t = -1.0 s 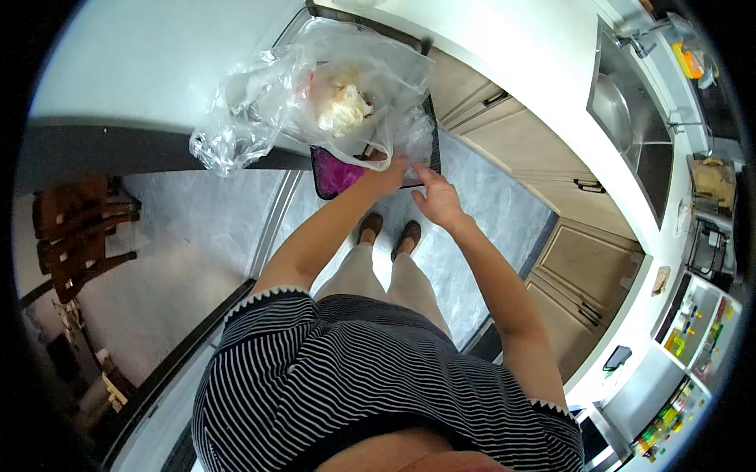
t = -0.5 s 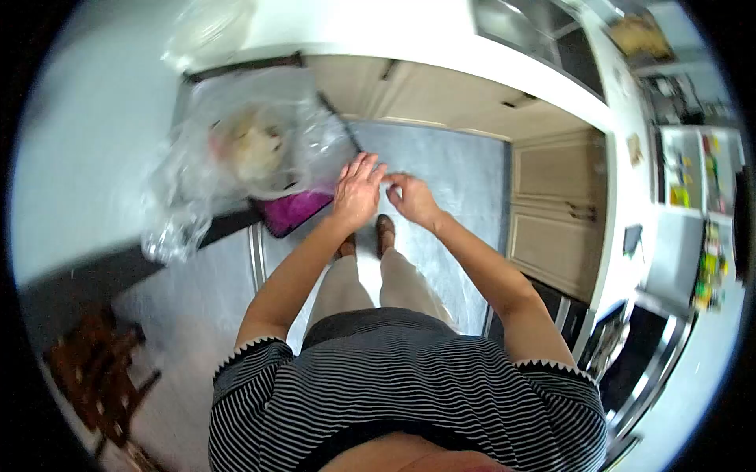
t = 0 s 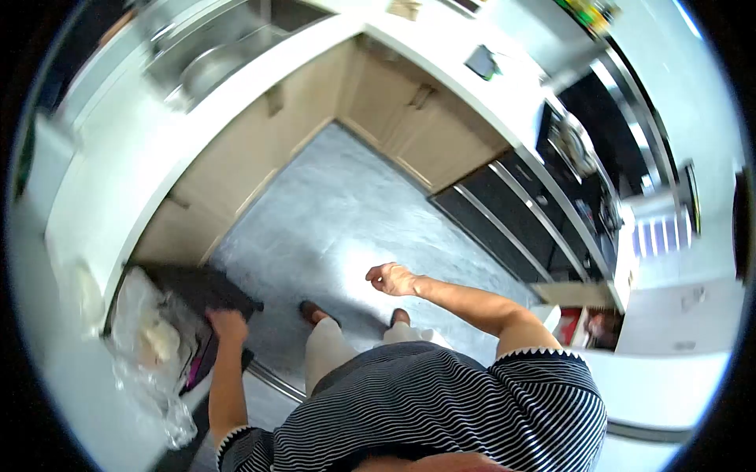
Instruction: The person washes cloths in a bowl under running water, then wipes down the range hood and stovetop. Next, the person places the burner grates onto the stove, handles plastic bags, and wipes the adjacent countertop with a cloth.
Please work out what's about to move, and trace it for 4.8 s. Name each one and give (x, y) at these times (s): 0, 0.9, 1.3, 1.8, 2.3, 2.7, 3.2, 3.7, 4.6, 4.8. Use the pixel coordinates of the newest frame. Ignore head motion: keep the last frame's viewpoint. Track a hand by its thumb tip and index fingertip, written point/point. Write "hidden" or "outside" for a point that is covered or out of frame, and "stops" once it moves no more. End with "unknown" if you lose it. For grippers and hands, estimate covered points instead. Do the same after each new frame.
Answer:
crumpled clear plastic cover: hidden hidden hidden (632, 227) (632, 235) (636, 238) (625, 248) stops
small tan cloth: hidden (627, 275) (627, 275) (627, 275) (627, 275) (627, 275) (632, 269) (626, 258) (621, 247) (626, 254)
left hand: (235, 313)/(231, 310) (516, 231)/(518, 225) (614, 227)/(616, 226) (628, 231)/(630, 229) (633, 231)/(632, 231) (636, 230)/(636, 231) (626, 241)/(627, 240) stops
right hand: (375, 282)/(368, 279) (549, 297)/(547, 294) (583, 297)/(581, 297) (626, 285)/(624, 284) (637, 253)/(636, 251) (636, 250)/(634, 245) (631, 270)/(631, 269) (628, 255)/(628, 255) (620, 252)/(619, 250) (626, 254)/(626, 253)

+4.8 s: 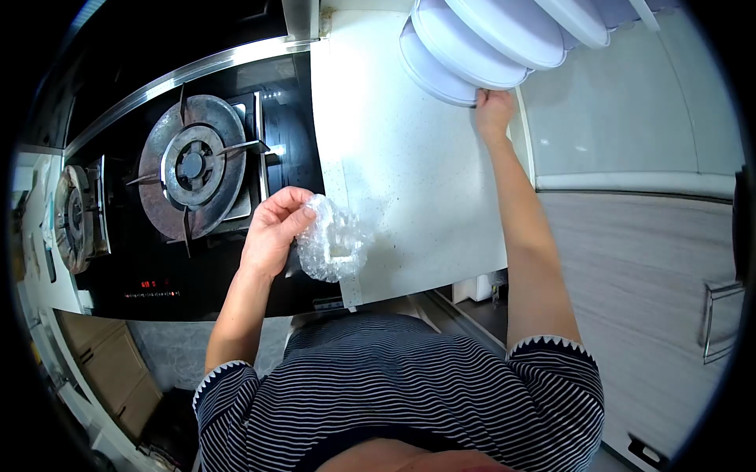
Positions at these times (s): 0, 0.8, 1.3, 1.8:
crumpled clear plastic cover: (331, 240) (464, 51) (450, 56) (451, 56)
small tan cloth: (482, 97) (481, 108) (509, 101) (506, 124)
white tiered plastic rack: (484, 42) (477, 53) (460, 42) (460, 42)
left hand: (314, 211)/(315, 204) (472, 69)/(475, 58) (446, 60)/(447, 51) (446, 59)/(447, 52)
right hand: (483, 93)/(484, 86) (483, 100)/(487, 94) (506, 104)/(507, 95) (499, 147)/(501, 129)

